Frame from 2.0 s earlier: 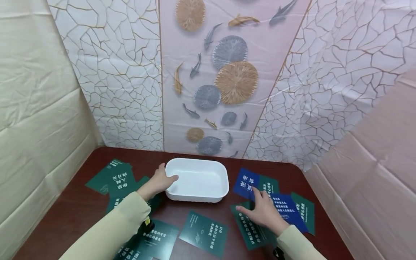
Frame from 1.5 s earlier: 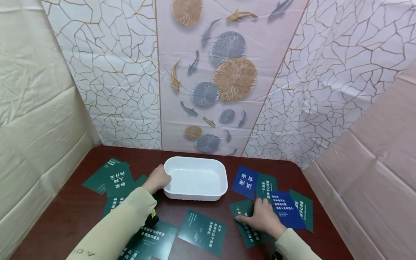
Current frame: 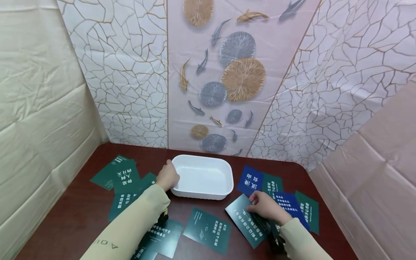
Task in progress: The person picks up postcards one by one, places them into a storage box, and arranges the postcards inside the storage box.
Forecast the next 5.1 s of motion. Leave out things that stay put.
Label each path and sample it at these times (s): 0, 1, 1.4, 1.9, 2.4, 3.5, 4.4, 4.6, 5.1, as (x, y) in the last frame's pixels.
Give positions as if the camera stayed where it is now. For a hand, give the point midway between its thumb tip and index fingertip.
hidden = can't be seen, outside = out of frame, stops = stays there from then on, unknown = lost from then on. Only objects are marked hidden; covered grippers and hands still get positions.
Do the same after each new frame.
green postcard with two long lines of text: (248, 220) (248, 177) (228, 165) (213, 171) (208, 176) (203, 182) stops
right hand: (252, 203) (256, 161) (238, 154) (219, 157) (210, 164) (207, 176) (205, 180) stops

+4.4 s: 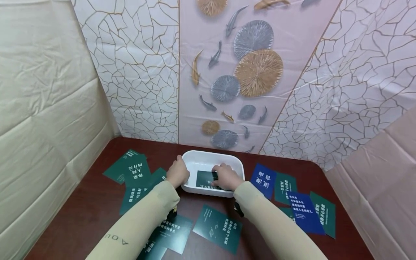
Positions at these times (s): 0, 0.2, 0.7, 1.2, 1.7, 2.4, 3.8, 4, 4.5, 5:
right hand: (215, 177) (215, 177) (215, 176) (236, 156) (266, 169) (269, 175) (264, 178) stops

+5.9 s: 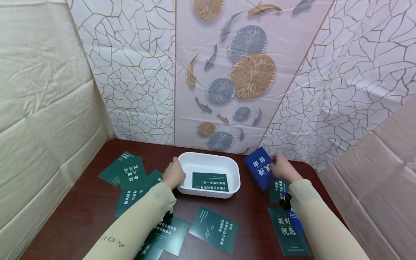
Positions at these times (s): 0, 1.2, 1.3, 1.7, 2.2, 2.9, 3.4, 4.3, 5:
blue postcard with four large characters: (261, 168) (213, 162) (213, 164) (210, 171) (210, 179) (209, 181) stops
right hand: (274, 160) (224, 155) (222, 157) (219, 163) (216, 170) (215, 173) (215, 175) (214, 176) (232, 162)

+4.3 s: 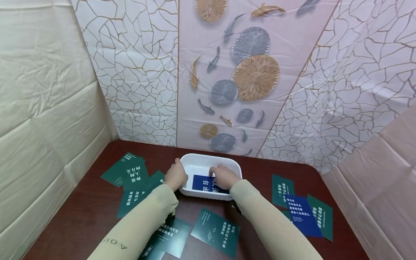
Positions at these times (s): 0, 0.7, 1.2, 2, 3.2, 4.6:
right hand: (216, 178) (235, 163) (280, 184) (306, 206) (304, 206) (308, 200)

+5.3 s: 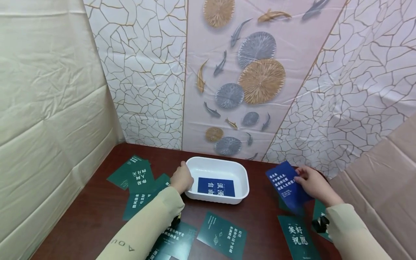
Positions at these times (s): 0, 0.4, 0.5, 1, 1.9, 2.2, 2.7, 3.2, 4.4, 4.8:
blue postcard with four lines of text: (289, 185) (271, 170) (266, 169) (233, 164) (216, 176) (216, 180) (214, 184) stops
right hand: (298, 176) (280, 161) (275, 159) (244, 156) (219, 165) (219, 168) (217, 175) (217, 179) (230, 164) (266, 164)

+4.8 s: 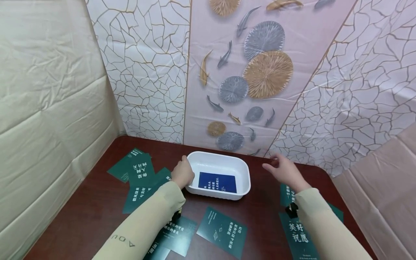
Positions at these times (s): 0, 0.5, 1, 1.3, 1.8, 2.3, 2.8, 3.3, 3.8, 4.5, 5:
green postcard with two short lines of text: (287, 195) (292, 193) (291, 192) (290, 192) (292, 192) (291, 192) (288, 188) (285, 185) (277, 166) (253, 153) (229, 159)
right hand: (269, 162) (294, 188) (293, 192) (294, 190) (295, 189) (296, 188) (296, 183) (295, 176) (288, 155) (264, 144) (240, 150)

